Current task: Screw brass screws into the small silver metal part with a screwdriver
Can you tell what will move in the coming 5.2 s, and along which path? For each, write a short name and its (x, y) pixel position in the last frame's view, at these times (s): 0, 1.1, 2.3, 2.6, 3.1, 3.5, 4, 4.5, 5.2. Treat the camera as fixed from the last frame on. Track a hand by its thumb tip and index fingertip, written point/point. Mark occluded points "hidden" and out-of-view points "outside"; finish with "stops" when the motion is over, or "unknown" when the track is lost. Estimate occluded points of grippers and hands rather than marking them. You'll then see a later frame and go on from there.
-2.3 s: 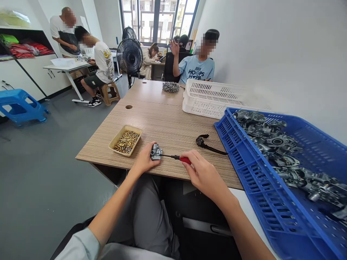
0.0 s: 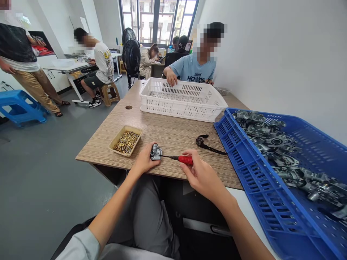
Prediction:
right hand: (182, 163)/(183, 157) (183, 162)/(186, 159) (183, 162)/(186, 161) (184, 162)/(186, 161) (182, 165)/(184, 160) (182, 160)/(188, 164) stops

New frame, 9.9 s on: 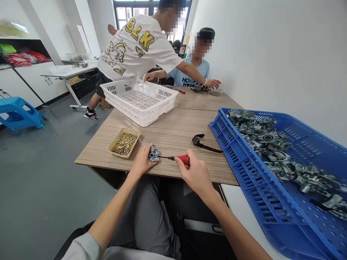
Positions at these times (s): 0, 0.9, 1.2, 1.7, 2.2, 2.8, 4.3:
red-handled screwdriver: (176, 158) (176, 157) (185, 152) (185, 153) (184, 154) (186, 155) (178, 156)
left hand: (156, 159)/(155, 145) (157, 158)/(154, 143) (160, 159)/(155, 147) (153, 149)/(149, 147) (149, 146)/(148, 145) (153, 150)/(152, 145) (152, 149)/(152, 148)
right hand: (176, 158)/(182, 161) (177, 158)/(180, 161) (185, 152)/(188, 155) (184, 152)/(187, 155) (184, 151)/(187, 157) (186, 149)/(186, 155) (180, 159)/(177, 157)

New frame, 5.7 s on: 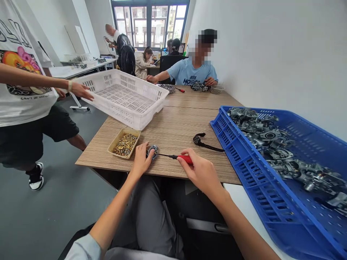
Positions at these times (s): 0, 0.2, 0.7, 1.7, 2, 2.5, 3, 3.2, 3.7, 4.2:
left hand: (153, 150)/(151, 142) (158, 155)/(158, 147) (156, 154)/(158, 153) stops

